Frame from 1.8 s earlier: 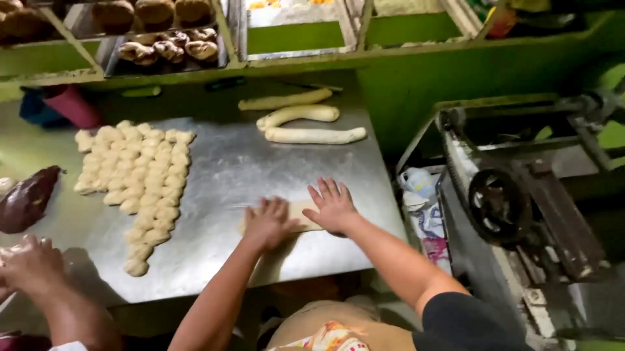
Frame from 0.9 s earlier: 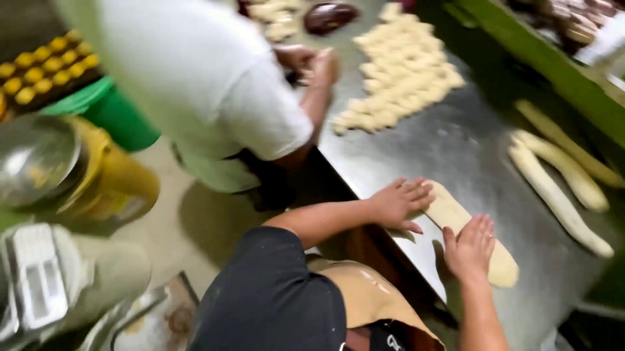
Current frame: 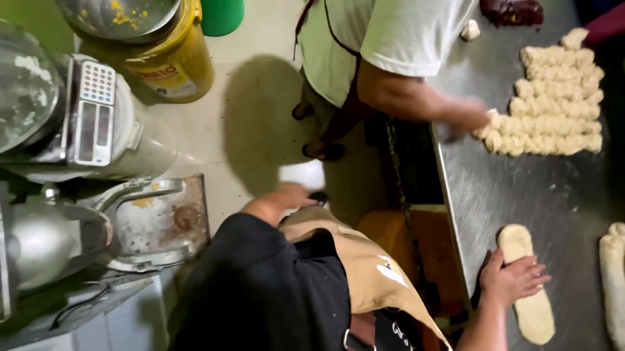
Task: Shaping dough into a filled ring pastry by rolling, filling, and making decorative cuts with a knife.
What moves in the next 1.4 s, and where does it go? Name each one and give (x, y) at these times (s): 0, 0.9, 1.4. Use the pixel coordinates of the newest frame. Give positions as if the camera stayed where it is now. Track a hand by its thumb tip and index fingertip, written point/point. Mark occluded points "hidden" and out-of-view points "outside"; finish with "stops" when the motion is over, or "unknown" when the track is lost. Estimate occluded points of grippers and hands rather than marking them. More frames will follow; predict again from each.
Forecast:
left hand: (321, 202)/(298, 207) (259, 240)/(243, 226) (408, 239)/(428, 216)
right hand: (501, 250)/(537, 258) (503, 256)/(540, 272) (499, 250)/(547, 268)

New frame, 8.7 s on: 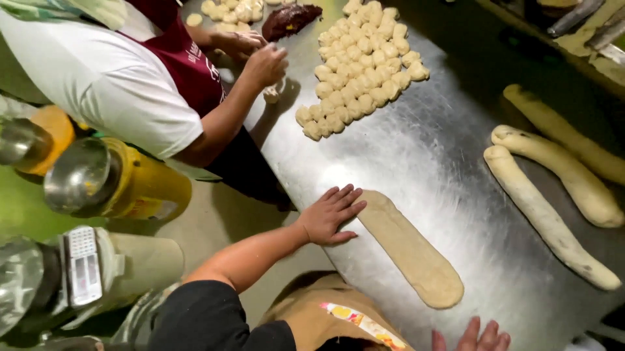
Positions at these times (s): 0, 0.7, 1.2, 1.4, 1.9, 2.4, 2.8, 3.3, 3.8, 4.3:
plain dough piece: (407, 248) (392, 236) (385, 234) (379, 234) (391, 239) (393, 245) (399, 249) (403, 254) (397, 254) (389, 246)
left hand: (355, 236)/(364, 203) (353, 222)/(361, 218) (344, 226)/(349, 227) (332, 238)/(343, 230) (334, 241)/(342, 212) (376, 276)/(386, 273) (400, 295)/(406, 284) (402, 317)/(412, 305) (376, 347)/(402, 320) (354, 284)/(372, 255)

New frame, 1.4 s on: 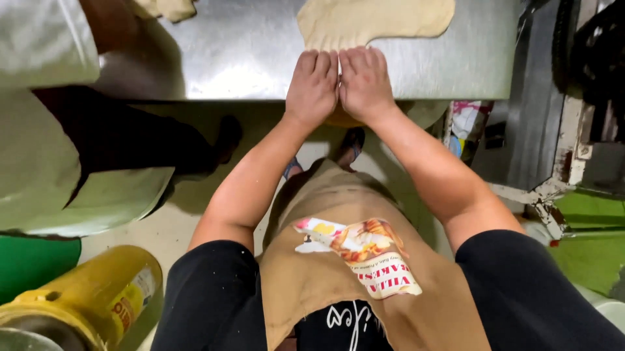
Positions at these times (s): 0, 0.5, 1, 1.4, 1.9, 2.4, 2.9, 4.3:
plain dough piece: (373, 18) (378, 18) (388, 19) (390, 21) (397, 21) (391, 28) (379, 30) (380, 24)
left hand: (336, 80)/(336, 63) (339, 81)/(317, 49) (397, 64)/(401, 51) (420, 59)/(417, 46) (436, 73)/(432, 57) (438, 115)/(439, 73) (386, 95)/(373, 57) (353, 33)/outside
right hand: (343, 78)/(341, 57) (361, 66)/(370, 37) (404, 61)/(405, 44) (431, 61)/(432, 47) (442, 92)/(443, 72) (451, 103)/(452, 80) (385, 92)/(389, 65) (410, 28)/outside

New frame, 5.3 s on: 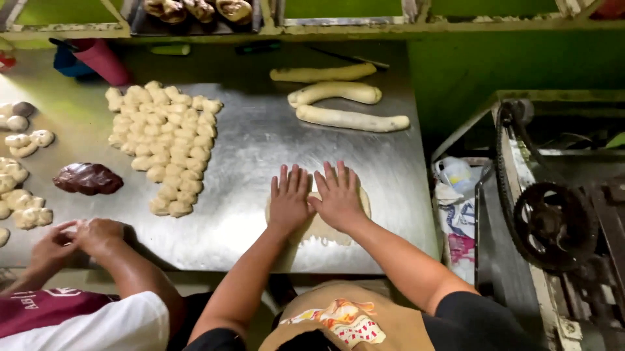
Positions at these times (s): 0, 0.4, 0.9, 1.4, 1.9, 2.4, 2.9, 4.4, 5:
plain dough piece: (318, 213) (310, 218) (315, 211) (312, 215) (315, 214) (325, 215) (313, 223) (316, 221) (322, 225)
left hand: (317, 203)/(305, 175) (310, 200)/(303, 177) (317, 223)/(312, 190) (295, 244)/(281, 217) (292, 265)/(274, 245) (331, 182)/(316, 153) (317, 221)/(306, 207) (299, 219)/(288, 204) (338, 215)/(328, 201)
right hand: (309, 200)/(319, 177) (304, 192)/(315, 175) (317, 199)/(339, 172) (315, 222)/(332, 191) (358, 212)/(369, 192) (312, 165)/(326, 143) (314, 203)/(325, 201) (287, 195)/(303, 202) (327, 198)/(340, 196)

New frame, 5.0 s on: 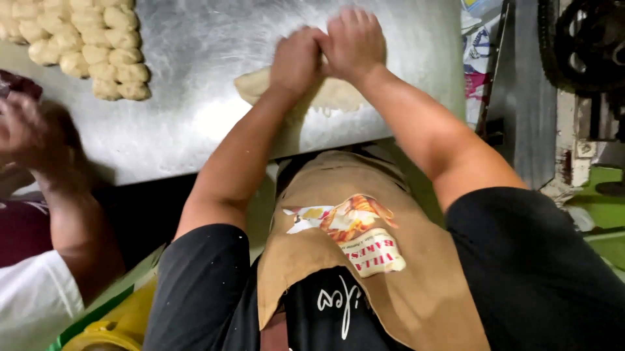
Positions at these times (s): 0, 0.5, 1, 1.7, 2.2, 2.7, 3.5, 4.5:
plain dough piece: (317, 86) (319, 89) (314, 95) (312, 94) (327, 118) (320, 59) (291, 77) (302, 54)
left hand: (337, 68)/(320, 50) (334, 73)/(313, 53) (315, 95)/(284, 76) (308, 114)/(282, 92) (319, 146)/(302, 114) (317, 26)/outside (260, 61)/(218, 40) (253, 46)/(210, 13)
right hand: (318, 45)/(336, 38) (316, 48)/(335, 47) (313, 71)/(333, 64) (308, 74)/(331, 66) (337, 129)/(344, 89) unknown

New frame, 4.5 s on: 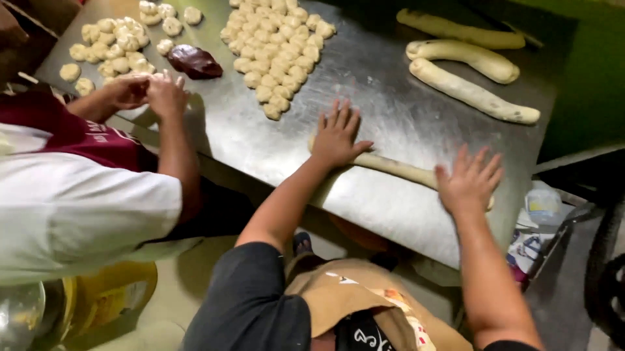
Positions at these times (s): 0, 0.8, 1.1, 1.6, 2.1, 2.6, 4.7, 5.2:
plain dough piece: (398, 170) (444, 109) (434, 98) (434, 98) (434, 98) hidden hidden hidden
filled dough log: (461, 32) (461, 32) (459, 36) (472, 31) (413, 177) (395, 179) (373, 192) (384, 172)
left hand: (370, 146)/(357, 114) (402, 106)/(395, 75) (414, 33)/(412, 5) (434, 32)/(427, 20) (346, 159)/(344, 136) (392, 193)/(390, 164) (314, 190)/(301, 162) (312, 158)/(300, 134)
right hand: (436, 168)/(465, 147) (490, 132)/(499, 109) (512, 58)/(518, 52) (521, 38)/(515, 30) (490, 211)/(490, 193) (387, 176)/(412, 158) (360, 209)/(380, 188) (395, 185)/(429, 174)

